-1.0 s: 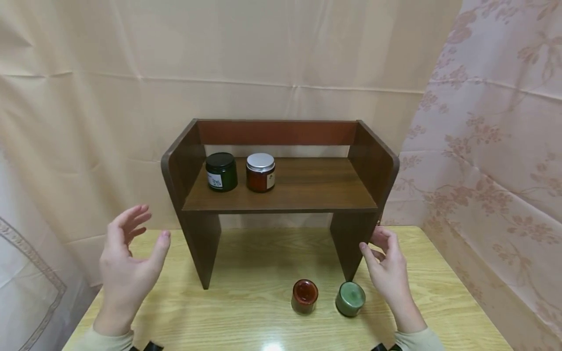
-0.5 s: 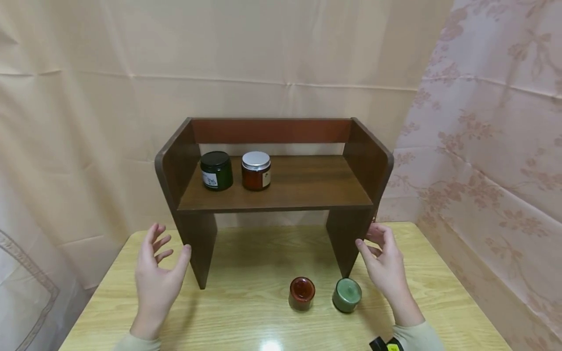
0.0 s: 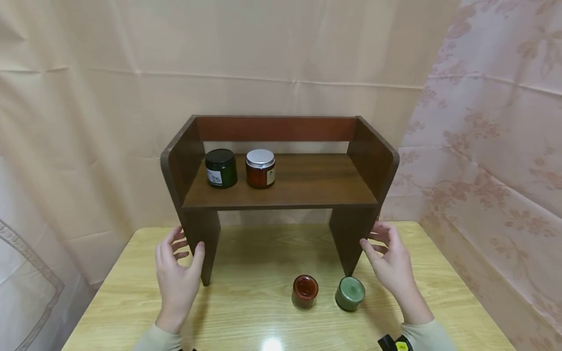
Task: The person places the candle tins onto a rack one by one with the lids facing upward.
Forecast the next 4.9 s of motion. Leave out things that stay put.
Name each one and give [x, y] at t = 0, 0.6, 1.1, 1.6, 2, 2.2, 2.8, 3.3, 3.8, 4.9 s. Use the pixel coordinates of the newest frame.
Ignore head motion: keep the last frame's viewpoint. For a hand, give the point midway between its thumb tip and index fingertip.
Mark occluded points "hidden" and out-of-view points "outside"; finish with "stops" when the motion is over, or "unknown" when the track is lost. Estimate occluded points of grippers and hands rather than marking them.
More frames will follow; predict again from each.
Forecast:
right hand: [368, 233] [371, 239] [370, 257] [367, 272] [361, 278] [357, 282] [349, 288] [347, 290] stops

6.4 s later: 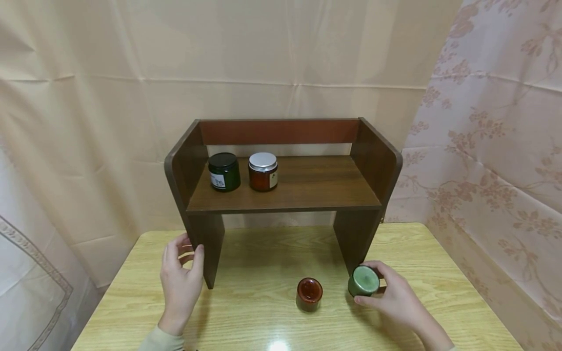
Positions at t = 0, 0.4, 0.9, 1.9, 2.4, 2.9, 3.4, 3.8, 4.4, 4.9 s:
green candle jar with black lid: [364, 282] [362, 278] [361, 271] [366, 258] [364, 253] [362, 255] [359, 254] [359, 245] [354, 231] [343, 204]
right hand: [358, 284] [357, 279] [356, 273] [362, 259] [361, 255] [359, 257] [358, 257] [356, 247] [354, 229] [341, 201]

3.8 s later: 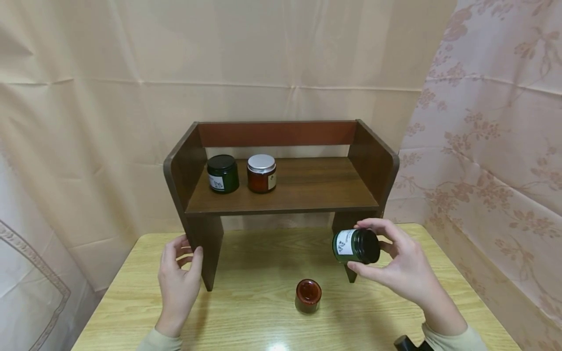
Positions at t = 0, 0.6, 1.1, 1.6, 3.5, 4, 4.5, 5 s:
green candle jar with black lid: [357, 246] [352, 231] [341, 205] [327, 181] [298, 174] stops
right hand: [354, 247] [352, 229] [339, 202] [323, 175] [294, 166] [295, 166] [314, 170] [350, 210]

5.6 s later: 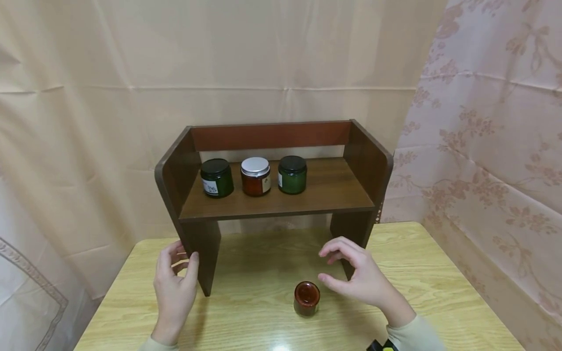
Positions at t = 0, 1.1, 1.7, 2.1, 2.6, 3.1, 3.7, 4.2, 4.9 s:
amber candle jar with silver lid: [306, 297] [306, 297] [306, 297] [308, 298] [308, 298] [308, 298] [310, 296] [315, 290] [319, 285]
right hand: [321, 267] [306, 292] [303, 297] [302, 298] [302, 299] [303, 301] [304, 300] [309, 293] [315, 287]

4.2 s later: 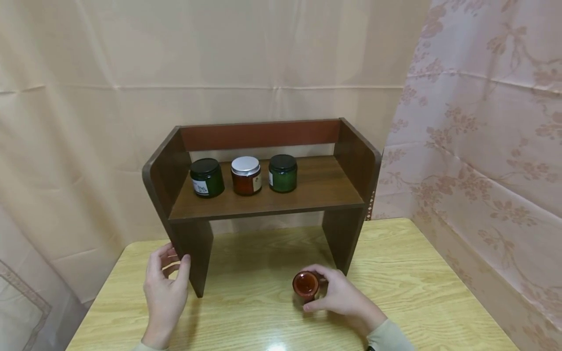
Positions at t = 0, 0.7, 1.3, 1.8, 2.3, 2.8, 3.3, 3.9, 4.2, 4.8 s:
amber candle jar with silver lid: [306, 288] [310, 282] [311, 280] [314, 279] [315, 278] [320, 274] [324, 260] [327, 247] [331, 238] [331, 217]
right hand: [302, 291] [308, 285] [309, 283] [312, 280] [314, 278] [317, 274] [320, 260] [325, 246] [328, 238] [327, 214]

